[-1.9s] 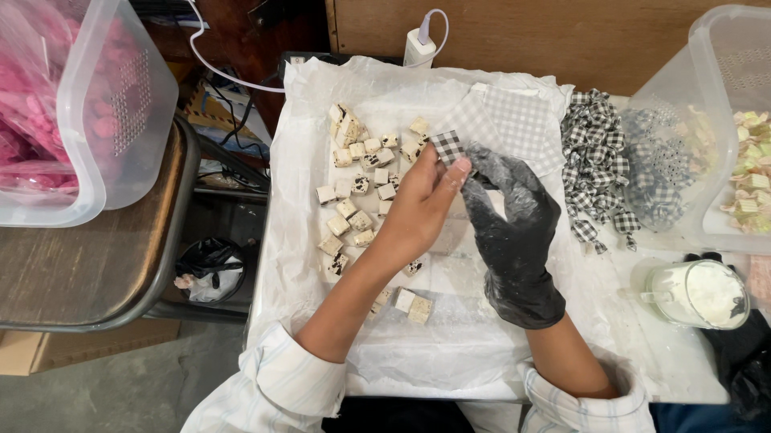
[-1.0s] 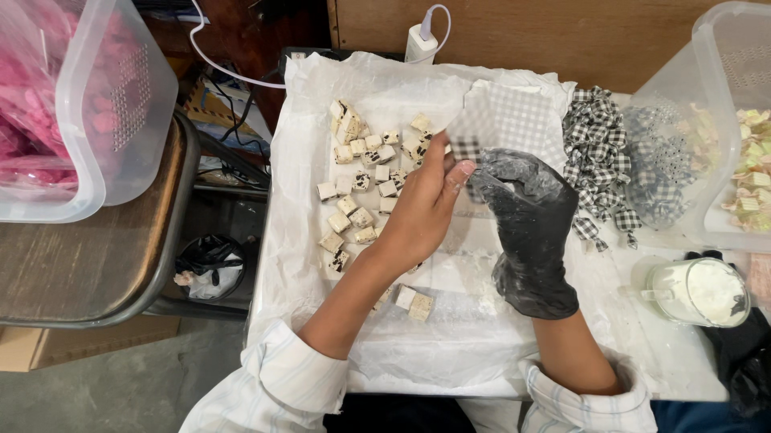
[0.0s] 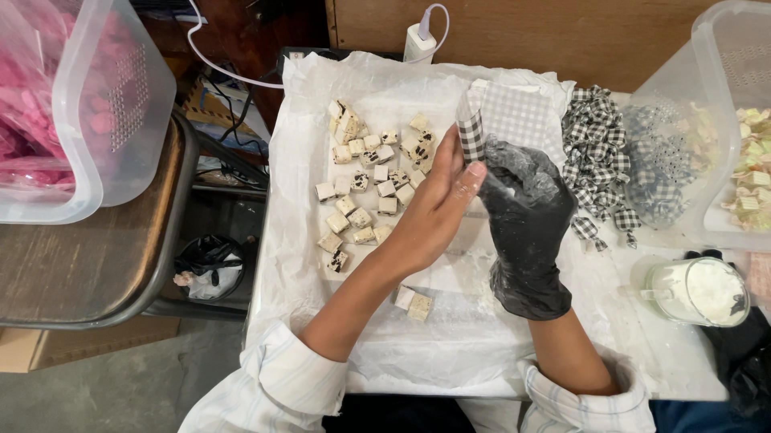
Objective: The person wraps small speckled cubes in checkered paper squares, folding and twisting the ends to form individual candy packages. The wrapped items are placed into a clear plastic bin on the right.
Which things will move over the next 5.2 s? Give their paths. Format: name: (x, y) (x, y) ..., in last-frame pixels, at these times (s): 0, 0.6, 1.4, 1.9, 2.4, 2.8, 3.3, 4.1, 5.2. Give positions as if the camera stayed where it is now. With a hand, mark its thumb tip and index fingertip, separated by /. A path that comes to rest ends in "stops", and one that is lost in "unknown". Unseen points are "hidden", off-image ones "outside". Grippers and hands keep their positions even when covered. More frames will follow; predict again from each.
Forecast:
black-and-white checkered candy wrapper with cube: (475, 152) (487, 158) (492, 150) (453, 140) (456, 145) (454, 143) (472, 149) (475, 151) (475, 169)
left hand: (480, 162)/(459, 127) (479, 173)/(487, 127) (485, 173)/(493, 132) (448, 137)/(468, 135) (457, 141)/(482, 147) (454, 145)/(467, 140) (480, 164)/(475, 152) (482, 164)/(473, 150) (462, 181)/(471, 159)
right hand: (472, 168)/(504, 156) (474, 169)/(506, 150) (493, 163)/(512, 150) (506, 165)/(518, 144) (473, 170)/(499, 152) (484, 156)/(499, 155) (482, 161)/(502, 139) (470, 172)/(506, 145) (453, 185)/(484, 154)

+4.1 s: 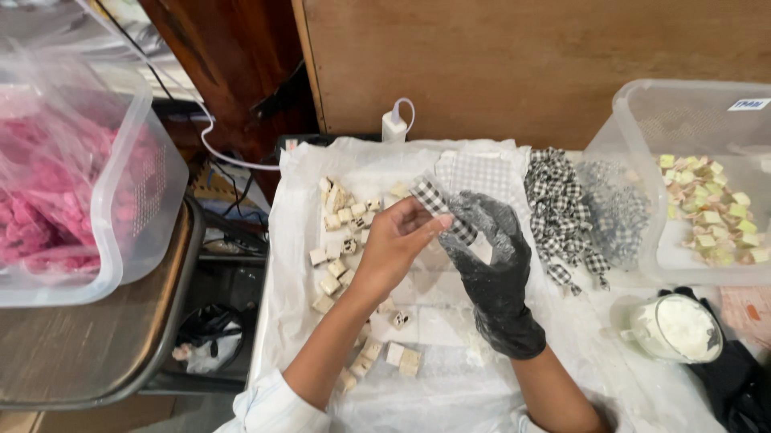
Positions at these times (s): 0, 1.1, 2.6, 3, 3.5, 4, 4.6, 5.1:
black-and-white checkered candy wrapper with cube: (445, 213) (447, 228) (452, 226) (455, 227) (441, 231) (433, 228) (438, 229) (446, 235)
left hand: (450, 225)/(443, 212) (435, 239)/(440, 221) (434, 227)/(427, 229) (441, 234)/(424, 238) (447, 244)/(441, 220) (441, 236)/(432, 221) (438, 236)/(436, 224) (440, 242)/(443, 235)
right hand: (442, 231)/(470, 206) (431, 242)/(456, 214) (466, 249)/(471, 236) (460, 250)/(482, 227) (436, 247)/(466, 216) (453, 253)/(470, 214) (464, 246)/(465, 229) (455, 243)/(458, 229)

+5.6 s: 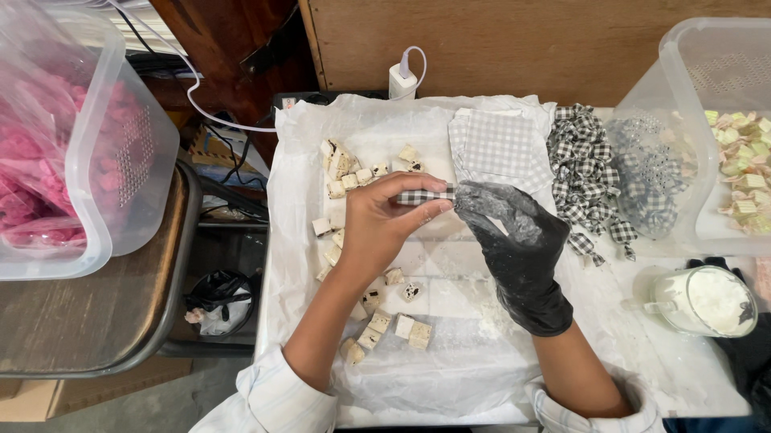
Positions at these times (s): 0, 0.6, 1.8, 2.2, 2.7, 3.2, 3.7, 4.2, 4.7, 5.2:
left hand: (448, 207)/(440, 188) (451, 208)/(443, 190) (452, 215)/(435, 163) (444, 216)/(427, 163) (454, 222)/(437, 172) (448, 212)/(440, 188) (454, 221)/(446, 202) (443, 215)/(433, 182) (451, 220)/(442, 188) (452, 217)/(431, 173)
right hand: (461, 211)/(481, 187) (465, 215)/(481, 187) (470, 222)/(486, 205) (455, 212)/(469, 204) (478, 220)/(485, 203) (462, 213)/(477, 195) (453, 213)/(481, 187) (460, 204)/(482, 190) (469, 206)/(493, 180) (466, 208)/(494, 179)

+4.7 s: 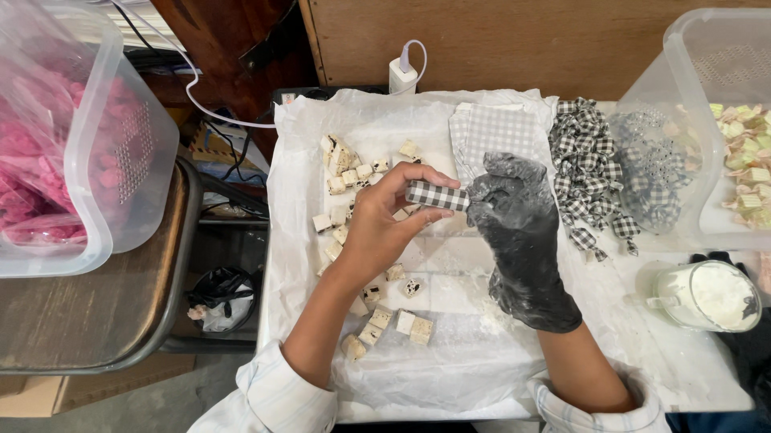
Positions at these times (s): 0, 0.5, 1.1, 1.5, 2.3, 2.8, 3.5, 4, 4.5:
left hand: (451, 215)/(440, 183) (451, 212)/(429, 168) (456, 214)/(430, 164) (456, 217)/(433, 163) (451, 215)/(427, 162) (454, 218)/(429, 155) (454, 219)/(430, 153) (447, 206)/(439, 165) (440, 206)/(439, 183)
right hand: (469, 201)/(493, 175) (466, 203)/(493, 174) (458, 209)/(495, 181) (456, 217)/(493, 188) (454, 206)/(489, 173) (449, 210)/(483, 176) (440, 213)/(473, 177) (447, 214)/(481, 178) (474, 196)/(491, 186)

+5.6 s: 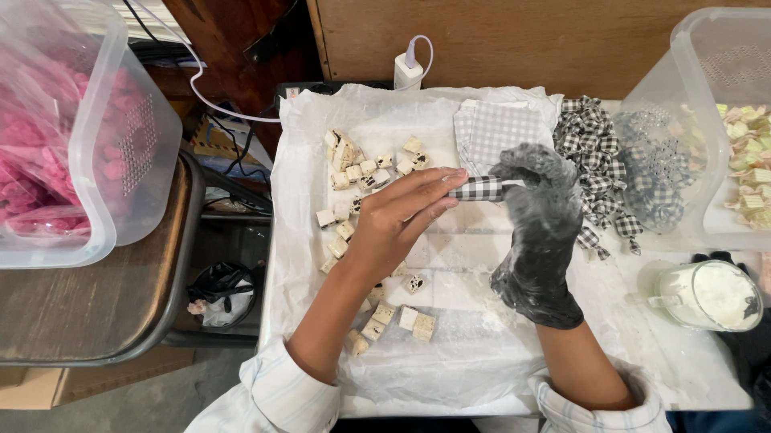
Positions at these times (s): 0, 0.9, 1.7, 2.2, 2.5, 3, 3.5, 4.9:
black-and-white checkered candy wrapper with cube: (475, 189) (468, 199) (455, 193) (450, 202) (455, 205) (451, 192) (454, 195) (446, 201)
left hand: (458, 201)/(468, 178) (458, 206)/(464, 196) (457, 206)/(462, 199) (460, 213)/(465, 188) (456, 207)/(460, 194) (457, 207)/(462, 197) (458, 211)/(460, 203) (455, 214)/(454, 193)
right hand: (480, 197)/(502, 157) (464, 216)/(491, 181) (476, 214)/(491, 184) (499, 204)/(497, 181) (506, 202)/(495, 180) (465, 219)/(490, 190) (464, 210)/(477, 196) (450, 219)/(478, 190)

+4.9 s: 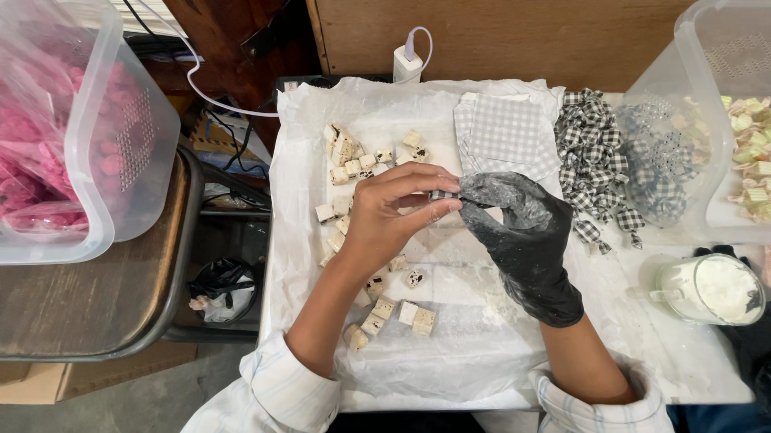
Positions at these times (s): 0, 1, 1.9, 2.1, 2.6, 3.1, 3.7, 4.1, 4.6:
left hand: (457, 207)/(456, 186) (458, 210)/(456, 178) (452, 193)/(450, 181) (460, 205)/(458, 187) (454, 196)/(451, 168) (466, 216)/(462, 186) (466, 217)/(455, 189) stops
right hand: (452, 213)/(480, 183) (452, 206)/(478, 186) (452, 209)/(476, 188) (453, 205)/(478, 182) (454, 202)/(486, 179) (478, 208)/(508, 175) (457, 204)/(494, 185) (460, 200)/(491, 182) (470, 212)/(505, 177)

